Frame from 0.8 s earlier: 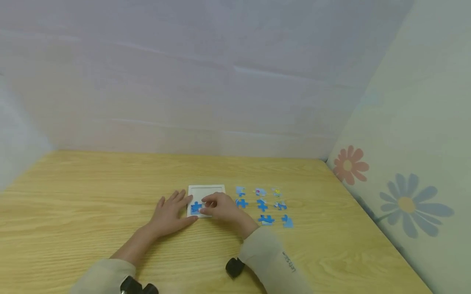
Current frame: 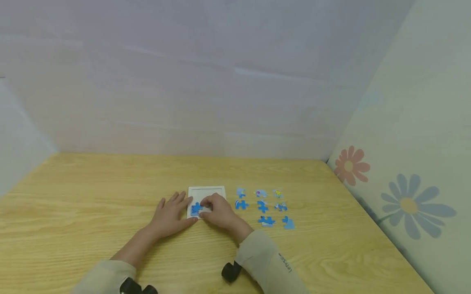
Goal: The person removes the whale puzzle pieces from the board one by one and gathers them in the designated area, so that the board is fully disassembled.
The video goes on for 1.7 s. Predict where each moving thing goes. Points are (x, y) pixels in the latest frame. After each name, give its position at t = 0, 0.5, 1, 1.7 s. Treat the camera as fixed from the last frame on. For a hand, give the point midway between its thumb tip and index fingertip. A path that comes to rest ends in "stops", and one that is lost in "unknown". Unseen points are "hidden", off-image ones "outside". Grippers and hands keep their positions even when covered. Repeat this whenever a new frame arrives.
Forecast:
blue jigsaw puzzle piece: (196, 210) (195, 210) (195, 207) (216, 202)
right hand: (194, 210) (192, 211) (192, 209) (212, 204)

